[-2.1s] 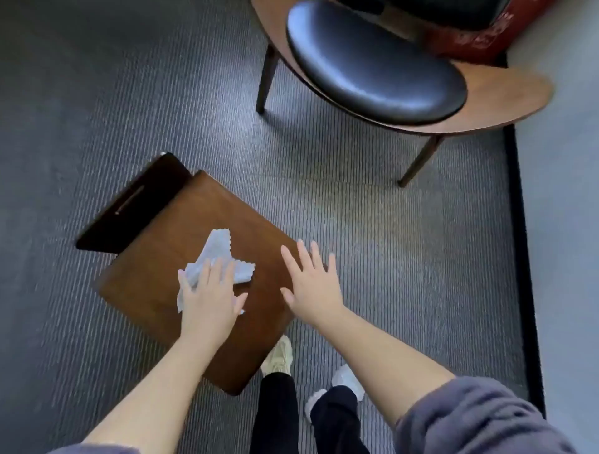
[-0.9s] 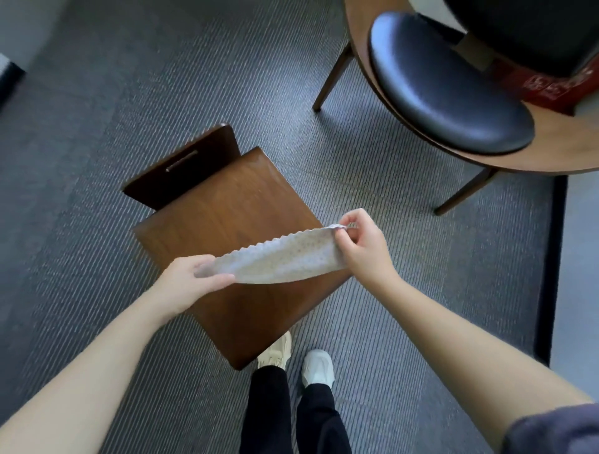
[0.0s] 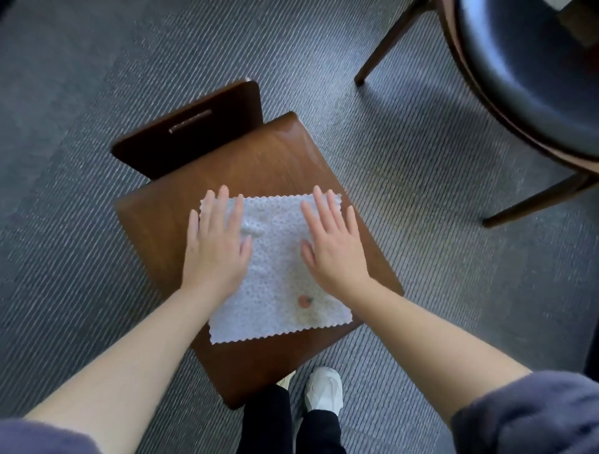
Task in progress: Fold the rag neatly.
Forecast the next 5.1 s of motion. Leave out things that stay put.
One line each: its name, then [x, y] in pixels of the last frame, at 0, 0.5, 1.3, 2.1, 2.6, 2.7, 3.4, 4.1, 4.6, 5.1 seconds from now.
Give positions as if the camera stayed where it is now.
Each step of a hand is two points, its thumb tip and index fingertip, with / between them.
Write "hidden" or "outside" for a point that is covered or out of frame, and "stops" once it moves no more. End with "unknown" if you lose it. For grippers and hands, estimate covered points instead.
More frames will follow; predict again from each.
pale blue patterned rag: [276, 267] [275, 264] [275, 264] [271, 274] [273, 258] [273, 258] [271, 255] [274, 256] [277, 255] [286, 248]
left hand: [245, 235]/[234, 197] [244, 254]/[224, 220] [226, 337]/[229, 331] [197, 290]/[202, 288] [201, 232]/[203, 237] [205, 235]/[204, 236] [245, 265]/[226, 227] [242, 262]/[219, 225] [264, 262]/[250, 223] [249, 285]/[223, 260]
right hand: [306, 238]/[308, 201] [305, 248]/[316, 213] [343, 330]/[339, 318] [336, 280]/[336, 284] [328, 226]/[328, 225] [327, 226]/[330, 222] [282, 261]/[289, 223] [302, 251]/[310, 215] [303, 252]/[310, 216] [299, 289]/[297, 262]

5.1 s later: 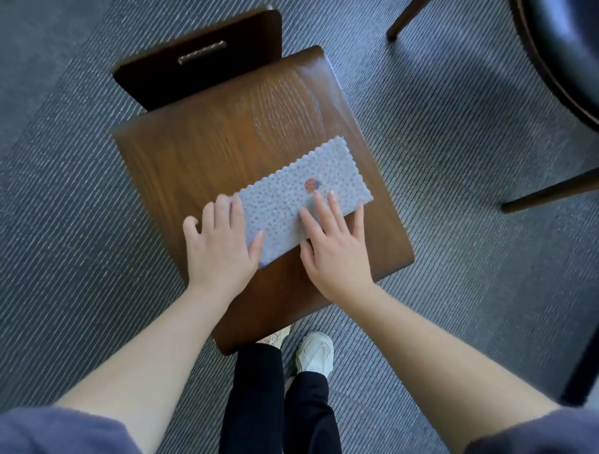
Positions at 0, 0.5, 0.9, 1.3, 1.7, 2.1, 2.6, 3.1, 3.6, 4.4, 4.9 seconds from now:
pale blue patterned rag: [295, 197] [300, 196] [298, 201] [298, 213] [293, 207] [290, 186] [285, 184] [272, 193] [269, 193] [289, 189] [290, 191]
left hand: [253, 231]/[227, 202] [286, 281]/[281, 259] [280, 253]/[277, 252] [260, 279]/[274, 219] [253, 243]/[281, 226] [263, 197]/[253, 213] [258, 201]/[250, 215] [268, 208]/[261, 214] [278, 221]/[260, 229] [286, 193]/[266, 154] [286, 193]/[271, 150]
right hand: [305, 241]/[305, 213] [350, 246]/[338, 222] [339, 264]/[326, 222] [332, 245]/[316, 231] [333, 234]/[319, 226] [328, 191]/[330, 205] [322, 174]/[329, 184] [271, 170]/[275, 134] [272, 169]/[274, 134] [358, 189]/[345, 190] [329, 221]/[320, 228]

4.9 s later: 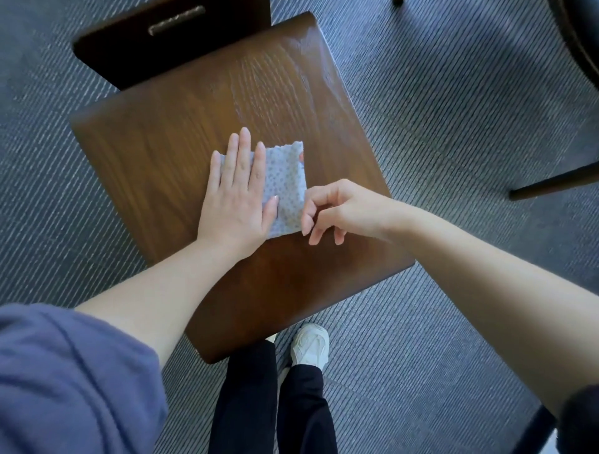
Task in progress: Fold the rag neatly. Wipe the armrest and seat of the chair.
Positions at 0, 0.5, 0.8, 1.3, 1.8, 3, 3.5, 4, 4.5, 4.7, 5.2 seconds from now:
pale blue patterned rag: [277, 189] [277, 190] [279, 192] [279, 193] [265, 193] [261, 221] [357, 336] hidden outside outside outside
left hand: [274, 190]/[255, 140] [274, 192]/[267, 139] [276, 192]/[269, 139] [274, 192]/[268, 140] [259, 191]/[245, 138] [242, 207]/[231, 202] [353, 352]/[364, 297] unknown
right hand: [321, 224]/[310, 234] [313, 244]/[303, 254] [313, 243]/[303, 251] [336, 254]/[325, 267] [281, 187]/[294, 144] [301, 229]/[312, 225] [412, 355]/[378, 328] unknown

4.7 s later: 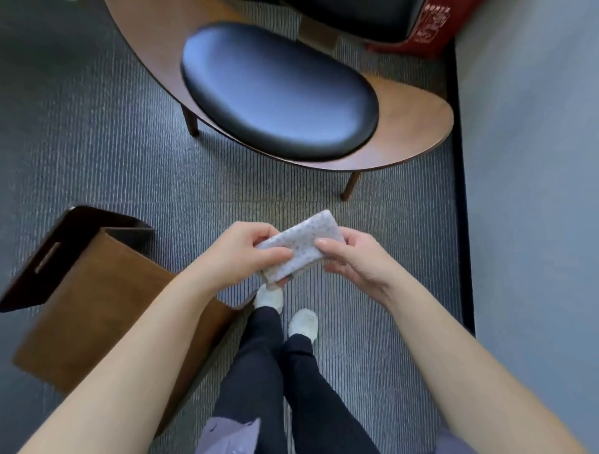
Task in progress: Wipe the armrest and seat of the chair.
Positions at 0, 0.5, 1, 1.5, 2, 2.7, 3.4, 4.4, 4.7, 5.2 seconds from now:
pale blue patterned rag: [299, 245] [283, 143] [278, 61] [220, 2] outside [264, 28] [246, 16] outside outside outside
left hand: [291, 253]/[283, 254] [272, 159]/[271, 156] [272, 77]/[270, 77] [200, 9]/[206, 9] outside outside outside outside outside outside
right hand: [314, 246]/[311, 237] [295, 135]/[292, 132] [290, 54]/[286, 52] outside/[234, 1] outside [266, 26]/[265, 30] [245, 21]/[242, 24] [224, 1]/[224, 8] outside/[209, 2] outside

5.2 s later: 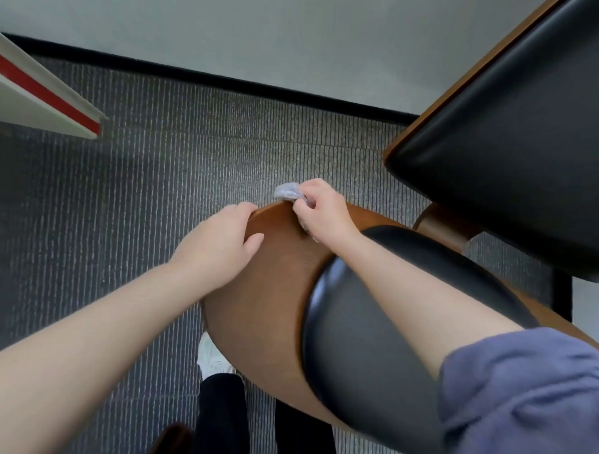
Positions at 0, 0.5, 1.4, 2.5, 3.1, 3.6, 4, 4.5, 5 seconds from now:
pale blue patterned rag: [292, 194] [263, 203] [273, 226] [225, 334] [297, 398] [320, 416] [332, 426] [324, 422] [282, 395]
left hand: [262, 229]/[258, 206] [241, 263]/[230, 237] [264, 211]/[258, 205] [220, 344]/[214, 357] [299, 409]/[299, 423] [332, 425]/[341, 441] [349, 431]/[358, 448] [339, 428]/[348, 446] [290, 403]/[292, 417]
right hand: [300, 202]/[300, 214] [275, 211]/[271, 224] [294, 224]/[275, 203] [243, 326]/[234, 316] [312, 385]/[305, 394] [338, 408]/[338, 428] [353, 415]/[353, 435] [334, 422]/[334, 429] [289, 395]/[277, 396]

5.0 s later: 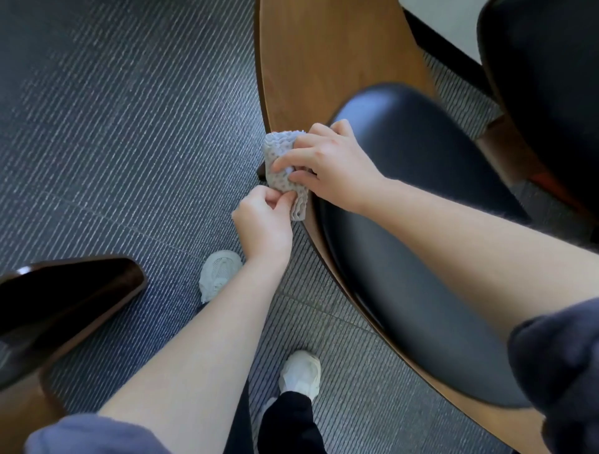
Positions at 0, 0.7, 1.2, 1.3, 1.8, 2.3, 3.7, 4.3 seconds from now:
pale blue patterned rag: [285, 170] outside outside outside [389, 1] [407, 45] [430, 85] [417, 53]
left hand: [288, 188]/[285, 202] outside outside outside outside [399, 29]/[394, 22] outside outside
right hand: [292, 174]/[280, 169] outside outside outside outside [421, 40]/[414, 46] [438, 96]/[426, 98] [426, 65]/[420, 65]

